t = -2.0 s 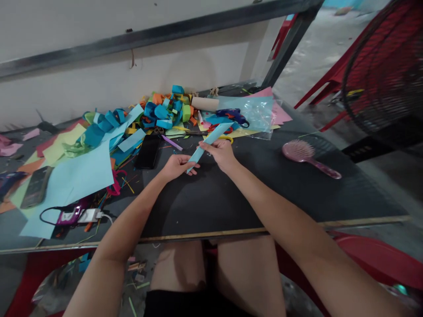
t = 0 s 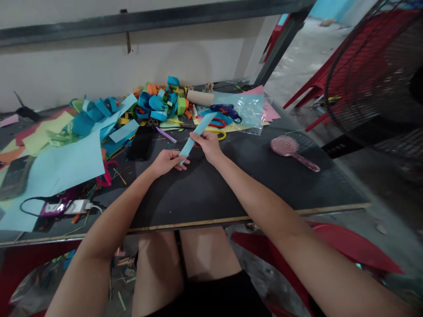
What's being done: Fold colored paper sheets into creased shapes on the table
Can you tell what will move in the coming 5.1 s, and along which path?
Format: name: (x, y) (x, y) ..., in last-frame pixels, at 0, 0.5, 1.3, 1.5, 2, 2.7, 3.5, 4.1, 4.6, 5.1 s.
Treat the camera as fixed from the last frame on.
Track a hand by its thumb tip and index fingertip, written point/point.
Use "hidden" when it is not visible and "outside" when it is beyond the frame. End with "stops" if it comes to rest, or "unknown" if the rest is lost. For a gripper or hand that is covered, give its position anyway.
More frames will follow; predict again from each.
light blue folded paper: (196, 135) (194, 135) (189, 134) (190, 137) (184, 150) (186, 153) (185, 156) (184, 153) (181, 144) (181, 144)
left hand: (189, 157)/(189, 160) (184, 153)/(185, 157) (185, 154)/(184, 159) (184, 156)/(182, 162) (184, 153)/(181, 163) (186, 158)/(183, 168) (185, 156)/(183, 166) (183, 153)/(183, 162) (179, 146)/(180, 145) (179, 147)/(180, 144)
right hand: (190, 133)/(190, 138) (182, 144)/(183, 148) (182, 140)/(184, 148) (187, 134)/(187, 141) (179, 143)/(178, 143) (189, 130)/(186, 138) (194, 128)/(189, 138) (206, 121)/(196, 126) (187, 134)/(185, 140) (178, 149)/(183, 151)

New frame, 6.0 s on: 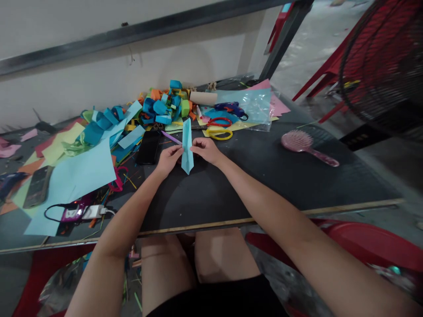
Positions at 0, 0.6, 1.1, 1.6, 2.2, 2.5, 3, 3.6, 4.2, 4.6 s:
light blue folded paper: (187, 147) (182, 138) (182, 140) (183, 144) (186, 158) (183, 160) (187, 164) (187, 165) (182, 151) (184, 151)
left hand: (185, 149)/(187, 148) (181, 145)/(182, 146) (181, 146)/(183, 147) (173, 149)/(180, 138) (173, 154)/(180, 153) (171, 157)/(178, 158) (180, 172)/(183, 166) (189, 173)/(188, 172) (180, 158)/(181, 160) (184, 161)/(184, 162)
right hand: (188, 149)/(194, 151) (188, 144)/(190, 139) (186, 145)/(187, 142) (192, 143)/(190, 143) (191, 155)/(186, 154) (195, 158)/(183, 158) (190, 169)/(189, 167) (192, 173)/(191, 170) (189, 159)/(188, 160) (190, 160)/(188, 164)

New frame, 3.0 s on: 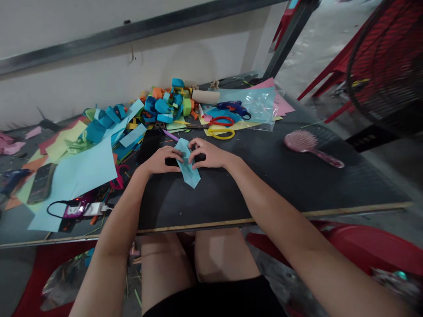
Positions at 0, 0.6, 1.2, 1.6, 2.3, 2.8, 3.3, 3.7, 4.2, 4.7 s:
light blue folded paper: (188, 163) (188, 164) (183, 150) (185, 150) (188, 152) (189, 152) stops
left hand: (181, 171)/(184, 165) (190, 172)/(189, 171) (181, 157)/(182, 159) (185, 160)/(185, 161) (188, 165)/(192, 167) (187, 169)/(191, 170) (187, 169)/(192, 169) (184, 163)/(191, 163) (183, 161)/(189, 161) (185, 164)/(192, 164)
right hand: (191, 168)/(190, 166) (193, 172)/(192, 169) (190, 158)/(189, 159) (191, 159)/(189, 163) (195, 162)/(192, 166) (197, 162)/(194, 165) (198, 160)/(191, 163) (197, 158)/(190, 157) (198, 158)/(195, 160) (200, 160)/(197, 164)

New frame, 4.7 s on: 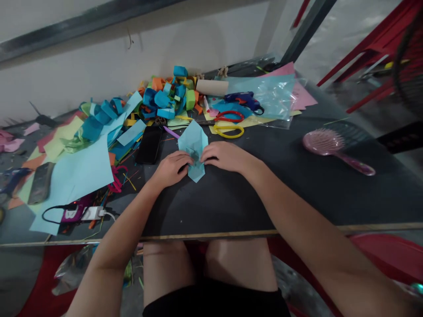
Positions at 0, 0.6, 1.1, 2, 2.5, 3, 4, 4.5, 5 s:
light blue folded paper: (194, 151) (195, 152) (186, 153) (189, 161) (190, 160) (189, 158) (190, 155) stops
left hand: (186, 167)/(194, 166) (190, 167)/(194, 166) (181, 154)/(183, 145) (177, 161)/(183, 164) (191, 170)/(186, 161) (189, 169)/(187, 161) (190, 171)/(188, 174) stops
right hand: (203, 162)/(200, 166) (204, 162)/(199, 166) (196, 153)/(188, 144) (198, 159)/(190, 163) (193, 169)/(191, 166) (194, 166)/(190, 164) (193, 168)/(196, 169) (192, 167)/(196, 171) (194, 171)/(196, 171)

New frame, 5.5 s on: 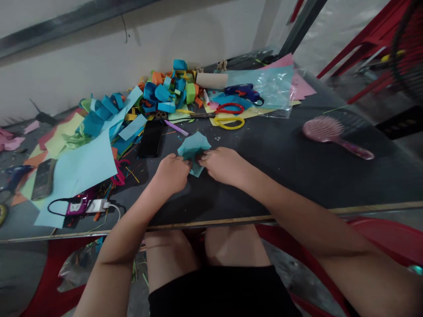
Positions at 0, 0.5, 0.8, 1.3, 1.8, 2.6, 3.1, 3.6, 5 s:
light blue folded paper: (194, 151) (195, 149) (196, 144) (188, 140) stops
left hand: (185, 173)/(188, 170) (189, 172)/(187, 169) (190, 168)/(187, 171) (187, 150)/(185, 149) (189, 158)/(185, 148) (190, 149)/(184, 147) (191, 156)/(189, 152) (192, 156)/(192, 153) (193, 152)/(191, 157)
right hand: (207, 167)/(200, 167) (208, 166)/(200, 167) (206, 169)/(198, 163) (198, 149)/(188, 137) (197, 157)/(188, 142) (197, 158)/(191, 146) (193, 156)/(192, 153) (195, 155)/(195, 154) (193, 153)/(191, 154)

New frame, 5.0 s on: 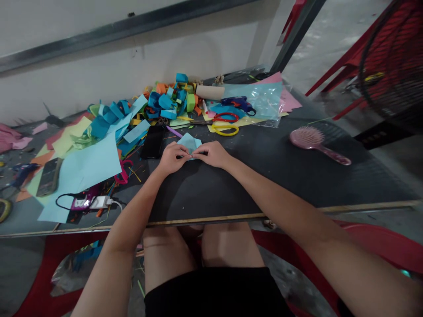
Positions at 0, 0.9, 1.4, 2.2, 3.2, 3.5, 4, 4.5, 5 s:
left hand: (192, 155)/(191, 159) (191, 158)/(189, 161) (186, 157)/(185, 157) (189, 160)/(187, 158) (189, 155)/(189, 157) (189, 156)/(187, 159) (190, 157)/(192, 151) (191, 160)/(189, 158) (191, 161)/(189, 158)

